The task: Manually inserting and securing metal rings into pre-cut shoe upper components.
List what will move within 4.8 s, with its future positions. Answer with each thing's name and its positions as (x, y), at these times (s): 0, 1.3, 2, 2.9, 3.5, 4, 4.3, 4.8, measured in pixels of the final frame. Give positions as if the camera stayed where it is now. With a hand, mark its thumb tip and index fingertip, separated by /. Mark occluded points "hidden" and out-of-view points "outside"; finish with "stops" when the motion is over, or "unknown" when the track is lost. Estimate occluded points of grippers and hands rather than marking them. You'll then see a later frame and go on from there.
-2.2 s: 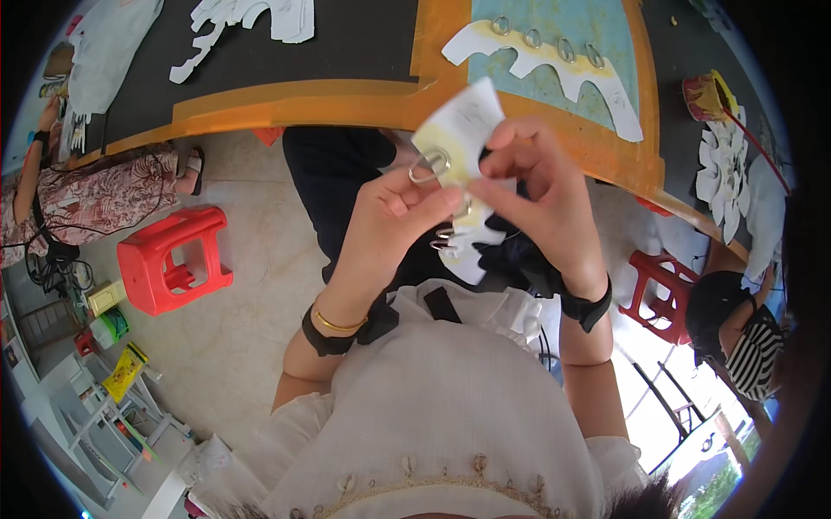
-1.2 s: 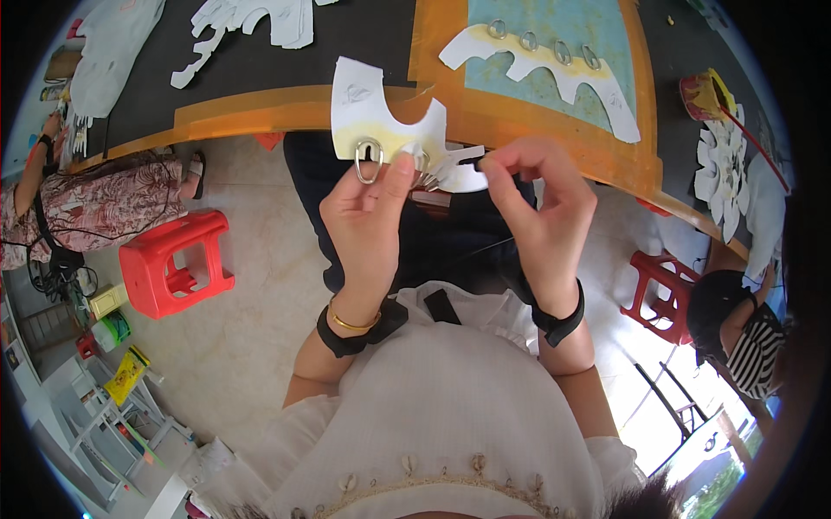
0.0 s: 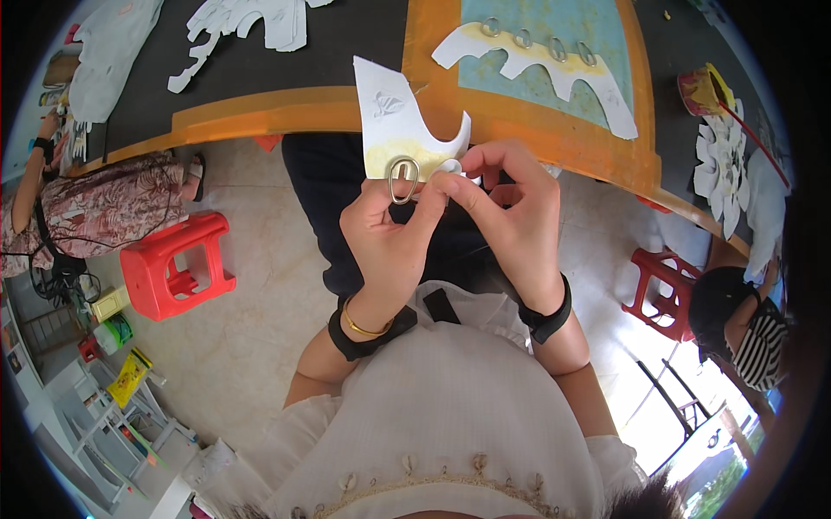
white shoe upper piece with metal rings: (418, 149) (428, 156) (418, 157) (427, 149) (439, 144) (435, 163) (447, 166) (463, 164)
left hand: (441, 185)/(422, 185) (445, 185)/(441, 170) (436, 179)/(424, 171) (443, 176)/(425, 172) (452, 161)/(437, 157) (456, 193)/(436, 180) (450, 192)/(434, 178) (442, 177)/(463, 170)
right hand: (448, 180)/(466, 173) (466, 175)/(477, 163) (451, 193)/(455, 199) (461, 192)/(464, 197) (471, 190)/(468, 193) (481, 189)/(507, 173) (475, 219)/(484, 201) (474, 213)/(473, 192)

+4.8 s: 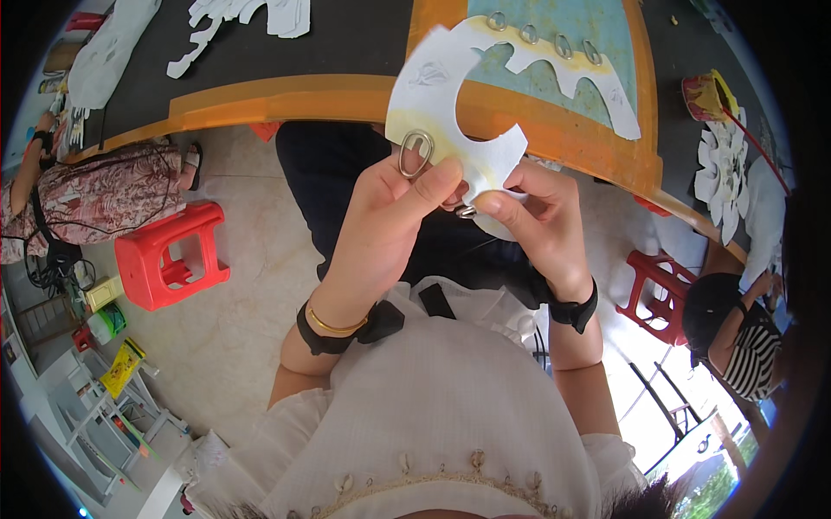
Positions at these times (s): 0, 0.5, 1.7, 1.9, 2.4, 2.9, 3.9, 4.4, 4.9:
white shoe upper piece with metal rings: (465, 156) (475, 161) (486, 176) (487, 175) (484, 167) (495, 169) (496, 182) (495, 184) (477, 166)
left hand: (444, 167)/(465, 162) (479, 181)/(473, 159) (476, 188)/(469, 191) (475, 183)/(473, 184) (467, 191)/(457, 157) (475, 222)/(479, 178) (456, 162)/(463, 155) (448, 179)/(463, 174) (435, 160)/(454, 160)
right hand: (475, 206)/(474, 185) (471, 188)/(474, 180) (481, 157)/(490, 180) (526, 130)/(496, 170) (487, 183)/(494, 200) (518, 156)/(502, 158) (517, 143)/(509, 155) (517, 148)/(515, 162) (506, 146)/(516, 159)

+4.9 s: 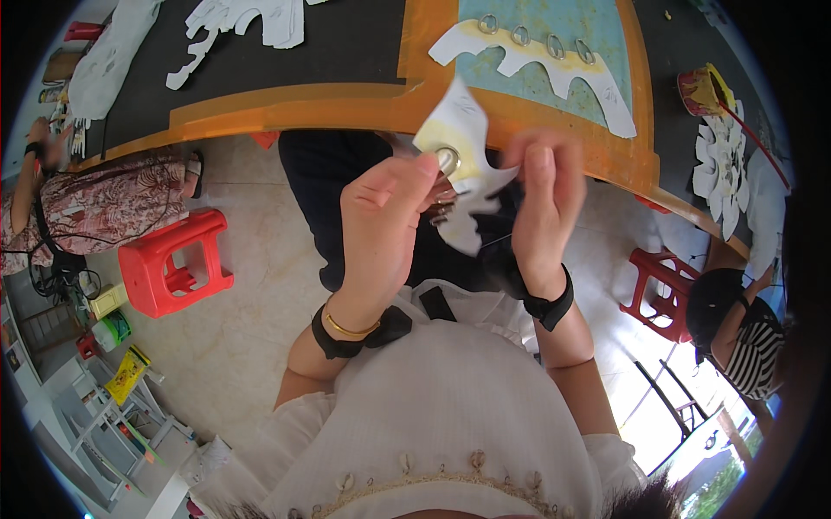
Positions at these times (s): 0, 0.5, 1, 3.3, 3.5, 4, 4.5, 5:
white shoe upper piece with metal rings: (467, 171) (460, 139) (462, 149) (473, 223) (475, 233) (467, 165) (470, 184) (441, 97)
left hand: (425, 168)/(444, 166) (430, 171)/(444, 161) (426, 155)/(446, 158) (463, 211)/(461, 195) (472, 218)/(463, 208) (455, 187)/(450, 166) (455, 208)/(453, 197) (346, 88)/(370, 89)
right hand: (496, 150)/(506, 162) (453, 174)/(464, 161) (475, 166)/(485, 163) (478, 196)/(493, 187) (473, 204)/(497, 176) (471, 185)/(485, 173) (480, 199)/(490, 192) (614, 213)/(656, 203)

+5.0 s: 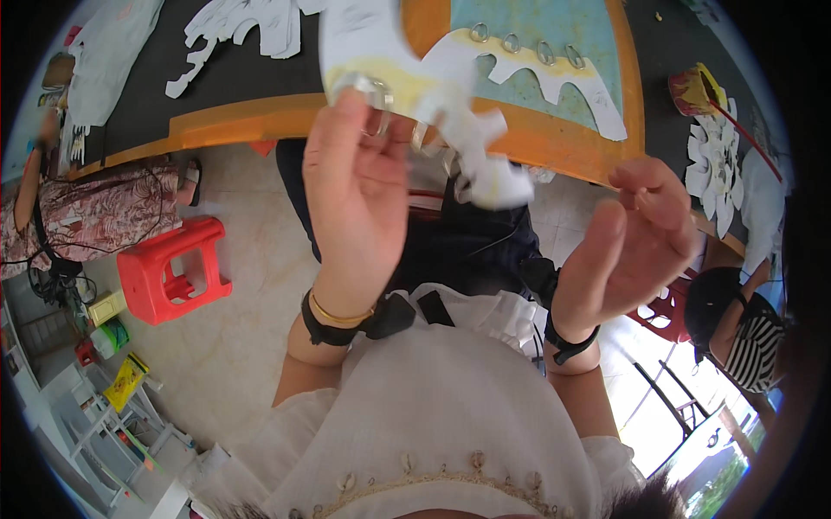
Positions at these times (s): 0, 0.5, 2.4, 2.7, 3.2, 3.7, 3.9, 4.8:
white shoe upper piece with metal rings: (431, 106) (413, 116) (434, 136) (436, 136) (438, 148) (451, 154) (445, 144) (451, 149)
left hand: (341, 99)/(363, 100) (378, 151)/(395, 155) (417, 141)/(418, 150) (420, 154)/(423, 161) (448, 178)/(433, 172) (442, 162)/(426, 158) (431, 151)/(416, 145) (438, 153)/(422, 151)
right hand: (601, 214)/(642, 202) (423, 159)/(435, 137) (441, 180)/(463, 168) (451, 170)/(462, 161) (450, 175)/(460, 164) (464, 181)/(471, 175) (466, 174)/(471, 173) (462, 173)/(463, 179)

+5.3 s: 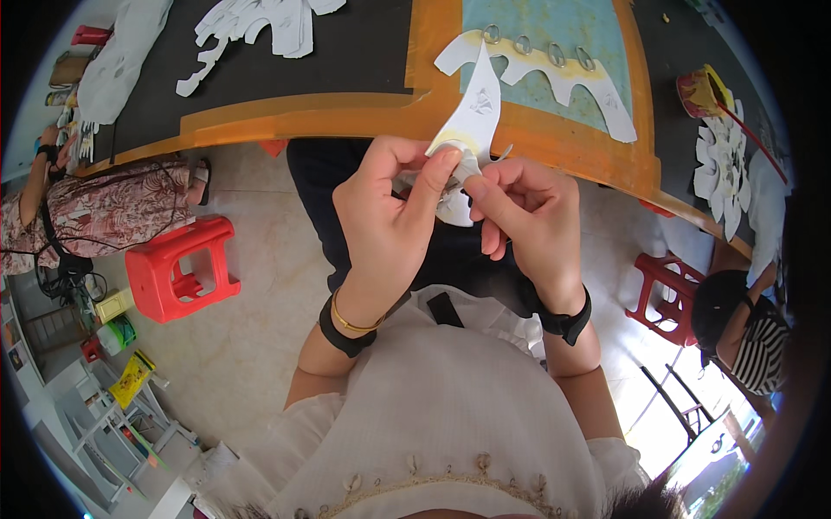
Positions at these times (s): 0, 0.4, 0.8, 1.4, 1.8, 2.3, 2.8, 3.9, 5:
white shoe upper piece with metal rings: (465, 153) (474, 154) (472, 147) (513, 172) (602, 201) (588, 193) (608, 208) (599, 203) (584, 216)
left hand: (453, 154)/(435, 154) (461, 150)/(443, 156) (450, 158)/(437, 162) (490, 183)/(478, 182) (592, 213)/(565, 206) (571, 192)/(562, 187) (601, 193)/(595, 195) (595, 210)/(592, 202) (575, 233)/(569, 225)
right hand: (472, 184)/(474, 191) (476, 183)/(477, 191) (469, 185)/(473, 192) (519, 214)/(538, 203) (587, 241)/(609, 210) (586, 229)/(591, 215) (597, 225)/(600, 218) (594, 209)/(607, 214) (587, 223)/(601, 224)

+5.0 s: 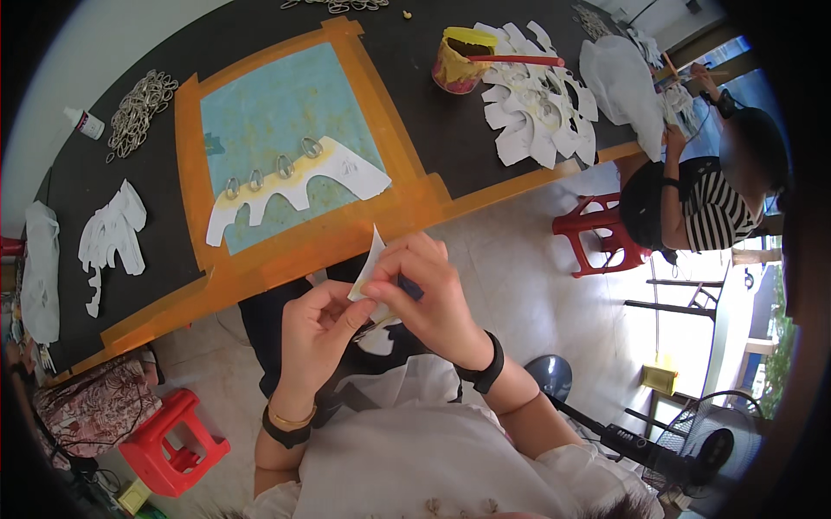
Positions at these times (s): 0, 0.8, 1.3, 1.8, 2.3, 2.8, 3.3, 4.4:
white shoe upper piece with metal rings: (367, 285) (372, 278) (371, 289) (374, 276) (372, 284) (371, 274) (346, 277) (295, 353)
left hand: (369, 304)/(367, 298) (364, 295)/(360, 281) (362, 318)/(353, 308) (335, 294)/(337, 296) (326, 298)/(343, 304) (354, 293)/(347, 292) (327, 299)/(336, 298) (295, 366)/(290, 348)
right hand: (369, 291)/(382, 285) (375, 325)/(408, 262) (345, 341)/(353, 285) (354, 294)/(356, 288) (355, 316)/(347, 314) (386, 274)/(362, 264) (351, 278)/(338, 265) (313, 353)/(304, 333)

